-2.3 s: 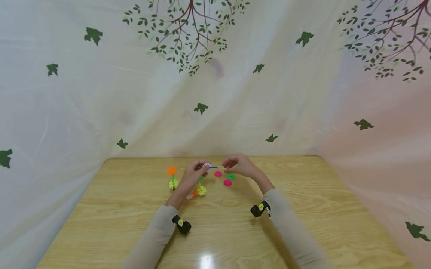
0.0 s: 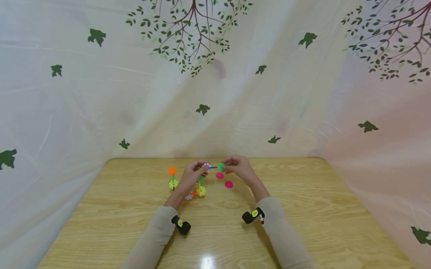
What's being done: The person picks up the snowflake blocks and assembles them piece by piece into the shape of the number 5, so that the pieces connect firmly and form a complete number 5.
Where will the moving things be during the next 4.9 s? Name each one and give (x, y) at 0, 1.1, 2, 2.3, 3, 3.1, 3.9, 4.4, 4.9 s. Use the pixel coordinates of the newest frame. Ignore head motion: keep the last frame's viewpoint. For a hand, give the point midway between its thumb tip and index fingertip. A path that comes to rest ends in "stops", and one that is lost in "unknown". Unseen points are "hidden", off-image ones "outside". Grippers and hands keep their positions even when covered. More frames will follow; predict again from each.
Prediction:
green snowflake block: (221, 167) (220, 167) (219, 169) (218, 170) (217, 168) (218, 168) (210, 163) (206, 161) (204, 160)
right hand: (223, 166) (221, 165) (221, 167) (220, 167) (220, 166) (220, 166) (220, 167) (229, 179) (230, 186)

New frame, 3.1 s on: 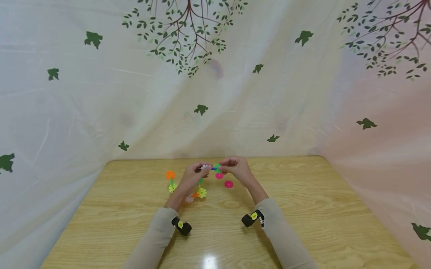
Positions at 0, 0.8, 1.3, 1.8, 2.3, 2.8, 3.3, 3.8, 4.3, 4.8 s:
multicolored snowflake block assembly: (202, 193) (204, 195) (207, 192) (207, 193) (211, 190) (212, 190) (211, 190) (211, 194) (211, 197) (211, 199)
green snowflake block: (217, 168) (209, 163) (205, 161) (203, 160) (201, 159) (201, 159) (201, 159) (204, 162) (204, 165) (206, 166)
pink snowflake block: (229, 184) (229, 184) (229, 184) (228, 185) (228, 181) (218, 164) (211, 161) (213, 160) (212, 162) (214, 164)
left hand: (212, 166) (208, 163) (204, 159) (203, 159) (201, 159) (201, 158) (201, 158) (204, 160) (206, 162) (207, 164)
right hand: (219, 166) (220, 167) (229, 178) (229, 185) (230, 180) (219, 163) (213, 161) stops

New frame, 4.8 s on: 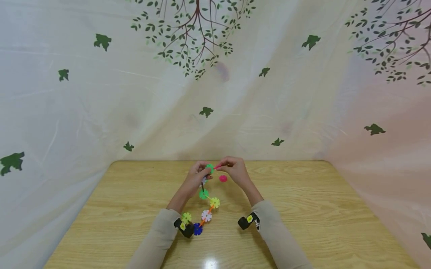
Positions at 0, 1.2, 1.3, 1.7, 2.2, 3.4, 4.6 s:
multicolored snowflake block assembly: (214, 203) (214, 201) (215, 201) (214, 202) (224, 200) (224, 196) (221, 195)
pink snowflake block: (218, 167) (218, 166) (218, 166) (217, 167) (218, 164) (213, 163) (209, 162)
right hand: (218, 167) (217, 165) (217, 166) (216, 167) (217, 163) (225, 167) (225, 178)

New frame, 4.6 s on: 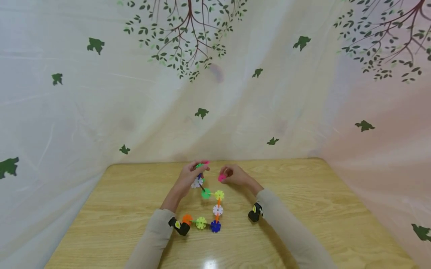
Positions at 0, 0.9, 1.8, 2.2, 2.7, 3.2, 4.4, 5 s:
multicolored snowflake block assembly: (219, 195) (219, 193) (220, 193) (219, 193) (219, 193) (219, 194) (216, 194) (207, 194)
pink snowflake block: (222, 178) (220, 166) (214, 158) (213, 157) (211, 159) (212, 161) (210, 163) (202, 162)
right hand: (222, 178) (221, 165) (215, 156) (214, 156) (213, 157) (214, 160) (213, 162) (210, 171)

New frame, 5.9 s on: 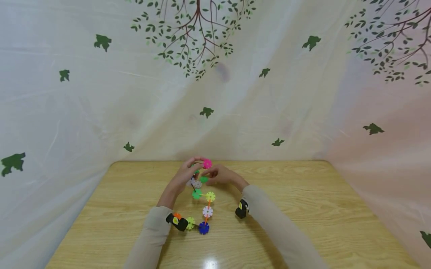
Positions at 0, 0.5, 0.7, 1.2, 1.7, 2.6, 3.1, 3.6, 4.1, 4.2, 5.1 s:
multicolored snowflake block assembly: (210, 197) (210, 197) (210, 197) (212, 198) (217, 195) (218, 198) stops
green snowflake block: (204, 179) (206, 180) (211, 181) (218, 182) (219, 173) (215, 165) stops
right hand: (205, 180) (208, 181) (212, 182) (218, 182) (219, 172) (217, 164) (215, 165) stops

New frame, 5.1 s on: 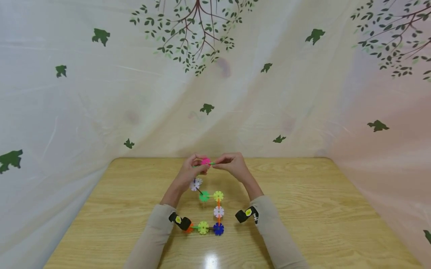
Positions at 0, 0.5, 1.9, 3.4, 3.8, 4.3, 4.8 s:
white snowflake block: (199, 181) (199, 181) (199, 181) (222, 175) (222, 165) (220, 160) (220, 160)
right hand: (214, 164) (215, 164) (199, 182) (222, 175) (223, 163) (221, 158) (222, 159)

